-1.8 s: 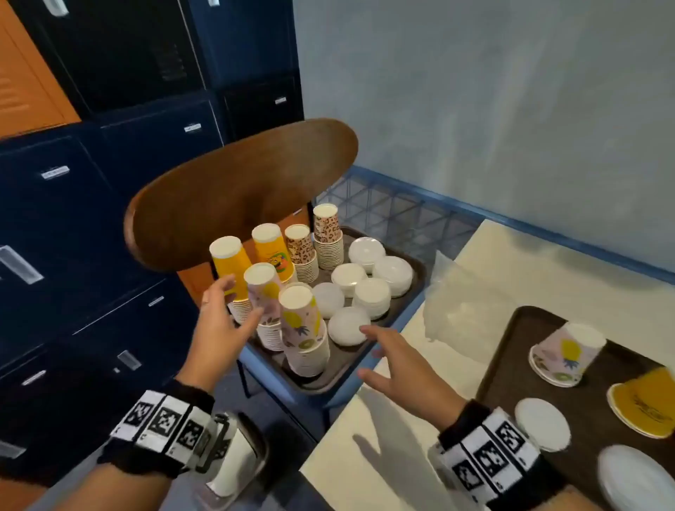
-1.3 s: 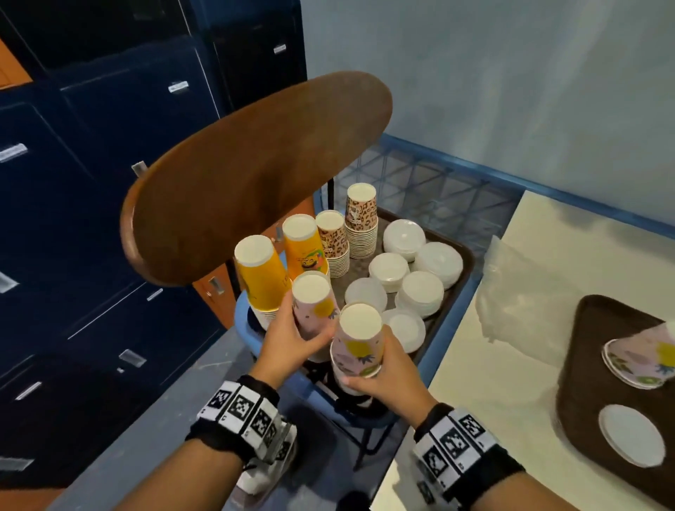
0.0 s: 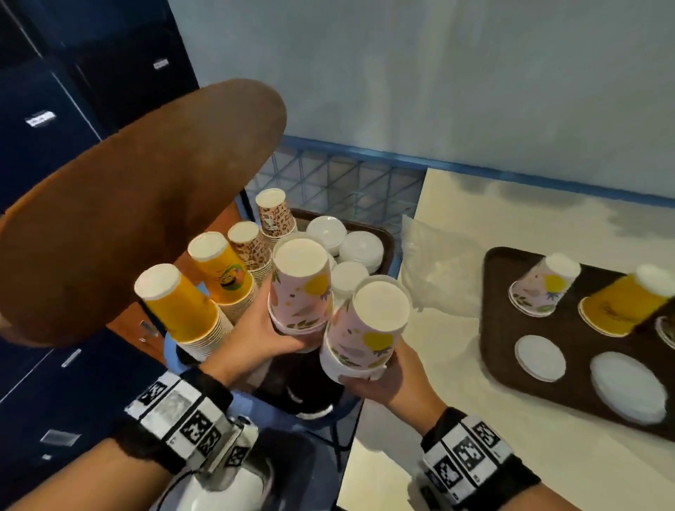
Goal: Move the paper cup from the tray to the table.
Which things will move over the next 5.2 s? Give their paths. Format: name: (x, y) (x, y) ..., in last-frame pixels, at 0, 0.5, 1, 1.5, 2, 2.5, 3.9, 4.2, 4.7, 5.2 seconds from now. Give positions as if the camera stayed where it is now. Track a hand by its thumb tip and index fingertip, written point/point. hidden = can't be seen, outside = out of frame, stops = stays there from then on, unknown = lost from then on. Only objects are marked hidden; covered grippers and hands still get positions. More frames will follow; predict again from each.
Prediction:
stack of pink fruit-print paper cups: (301, 290) (599, 243) outside outside outside stops
stack of pink pineapple-print paper cups: (365, 329) outside outside outside outside outside stops
stack of yellow paper cups: (185, 311) (185, 311) hidden hidden hidden hidden (195, 310) (194, 308) (210, 300) (346, 238)
stack of yellow paper cups with cartoon logo: (224, 273) hidden hidden hidden hidden hidden (232, 284) (245, 306) (262, 314) (425, 271)
left hand: (326, 342)/(304, 265) (671, 318)/(611, 231) outside outside outside outside (216, 312)/(172, 293) (225, 330)/(191, 306) (239, 330)/(208, 306) (392, 306)/(352, 248)

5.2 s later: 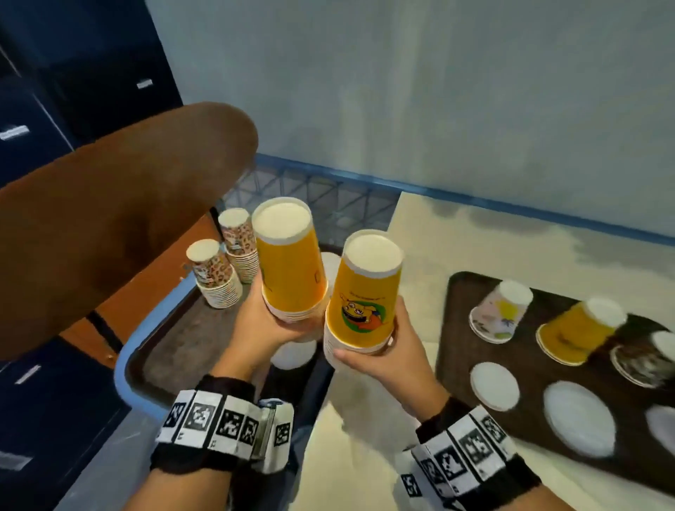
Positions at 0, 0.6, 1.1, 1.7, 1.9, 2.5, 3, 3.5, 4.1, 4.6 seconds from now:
stack of yellow paper cups: (290, 261) outside outside outside outside stops
stack of yellow paper cups with cartoon logo: (364, 296) outside outside outside outside stops
shorter stack of leopard-print paper cups: (213, 273) (213, 273) (213, 273) (213, 273) (213, 273) (213, 273) (219, 277) (211, 284) (152, 329) (149, 333)
taller stack of leopard-print paper cups: (239, 242) (239, 242) (239, 242) (239, 242) (239, 242) (239, 242) (238, 243) (238, 252) (196, 308) (202, 326)
left hand: (327, 332)/(297, 271) outside outside outside outside (385, 287)/(371, 271) (217, 261)/(194, 231) (216, 276)/(203, 258) (166, 328)/(130, 282) (174, 346)/(152, 325)
right hand: (334, 354)/(365, 289) outside outside outside outside (410, 308)/(421, 269) (234, 245)/(242, 212) (217, 246)/(220, 215) (166, 312)/(179, 264) (181, 361)/(203, 317)

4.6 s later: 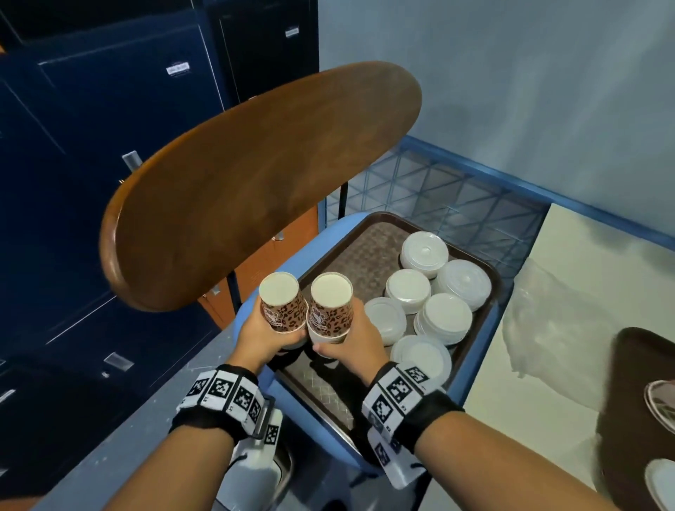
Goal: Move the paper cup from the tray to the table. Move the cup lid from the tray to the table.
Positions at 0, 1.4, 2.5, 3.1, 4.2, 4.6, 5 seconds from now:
shorter stack of leopard-print paper cups: (283, 307) outside outside outside stops
taller stack of leopard-print paper cups: (330, 311) outside outside outside stops
small stack of translucent cup lids: (384, 319) (384, 319) (384, 319) (384, 319) (385, 327) (394, 334) (583, 431)
stack of translucent cup lids: (422, 358) (422, 358) (422, 358) (422, 358) (413, 365) (438, 364) (662, 499)
left hand: (313, 331)/(282, 295) outside outside outside (394, 337)/(375, 309) (401, 335)/(383, 315) (589, 408)/(566, 393)
right hand: (312, 347)/(335, 304) outside unknown

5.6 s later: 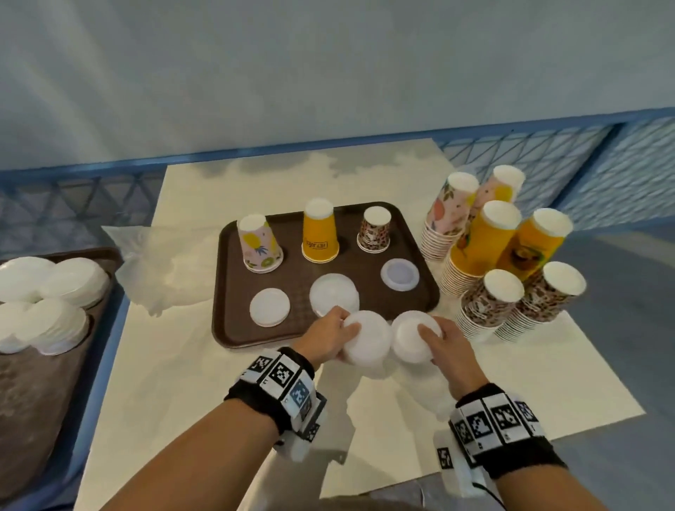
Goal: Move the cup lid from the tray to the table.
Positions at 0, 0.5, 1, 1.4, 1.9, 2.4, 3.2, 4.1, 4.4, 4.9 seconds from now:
small stack of translucent cup lids: (366, 337) (378, 352) stops
short stack of white cup lids: (11, 326) (11, 326) (11, 326) (11, 326) (11, 326) (11, 327) (10, 347) (262, 360) (266, 368) (269, 372)
tall stack of white cup lids: (53, 326) (53, 326) (53, 326) (53, 326) (53, 326) (60, 329) (56, 337) (311, 350) (313, 355) (314, 360)
left hand: (357, 320)/(351, 322) (369, 341)/(357, 339) (363, 335)/(347, 320) (187, 290)/(178, 287) outside (21, 325)/outside (19, 330)/(2, 335) (251, 341)/(249, 339) (257, 351)/(248, 347) (257, 361)/(251, 356)
right hand: (417, 323)/(424, 316) (423, 333)/(428, 323) (416, 328)/(418, 303) (244, 291)/(239, 271) (42, 321)/(79, 299) (37, 338)/(88, 305) (24, 343)/(69, 311) (310, 343)/(318, 330) (307, 350)/(315, 336) (317, 354)/(316, 322)

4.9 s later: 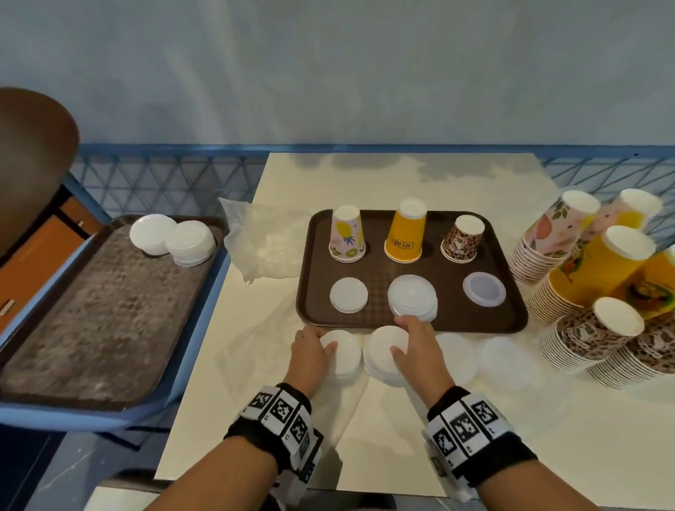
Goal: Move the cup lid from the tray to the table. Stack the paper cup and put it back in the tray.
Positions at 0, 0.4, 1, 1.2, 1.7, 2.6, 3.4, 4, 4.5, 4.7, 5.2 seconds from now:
tall stack of white cup lids: (387, 354) (368, 360) stops
stack of large white ridged cup lids: (153, 234) (153, 234) (153, 234) (157, 233) (157, 241) (266, 267) (426, 364) (474, 436) (463, 412) (462, 411) (462, 402)
stack of wide white cup lids: (190, 242) (190, 242) (190, 242) (186, 243) (192, 253) (329, 280) (501, 399) (534, 449) (515, 420) (513, 416) (515, 412)
left hand: (333, 342)/(327, 337) (283, 299)/(278, 295) (140, 226)/(120, 222) (154, 222)/(129, 218) (163, 238)/(148, 235) (260, 242)/(265, 249) (425, 334)/(419, 331) (479, 406)/(464, 401) (459, 388)/(447, 383) (455, 385)/(442, 379) (479, 374)/(455, 362)
right hand: (393, 348)/(396, 318) (338, 295)/(345, 259) (175, 233)/(199, 214) (177, 240)/(203, 224) (171, 256)/(211, 233) (321, 265)/(332, 254) (505, 379)/(511, 363) (539, 425)/(530, 402) (525, 404)/(516, 383) (529, 398)/(510, 381) (555, 394)/(560, 362)

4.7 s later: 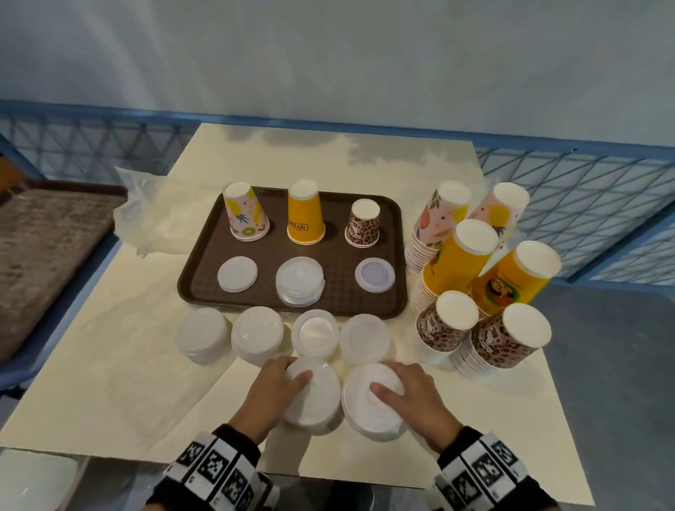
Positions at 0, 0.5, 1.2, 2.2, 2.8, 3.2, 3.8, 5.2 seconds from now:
shorter stack of leopard-print paper cups: (443, 327) (443, 327) (442, 321) (367, 218) (371, 192) (371, 197) (365, 214) (365, 214)
taller stack of leopard-print paper cups: (501, 340) (501, 340) (492, 338) (455, 252) (452, 266) hidden hidden (378, 160)
left hand: (309, 369)/(303, 362) (314, 359)/(302, 346) (450, 356)/(430, 305) (381, 259)/(371, 208) (378, 212)/(364, 185) (377, 219)/(357, 192) unknown
right hand: (367, 385)/(372, 367) (388, 382)/(400, 351) (459, 370)/(505, 336) (403, 296)/(445, 252) (380, 286)/(421, 273) unknown

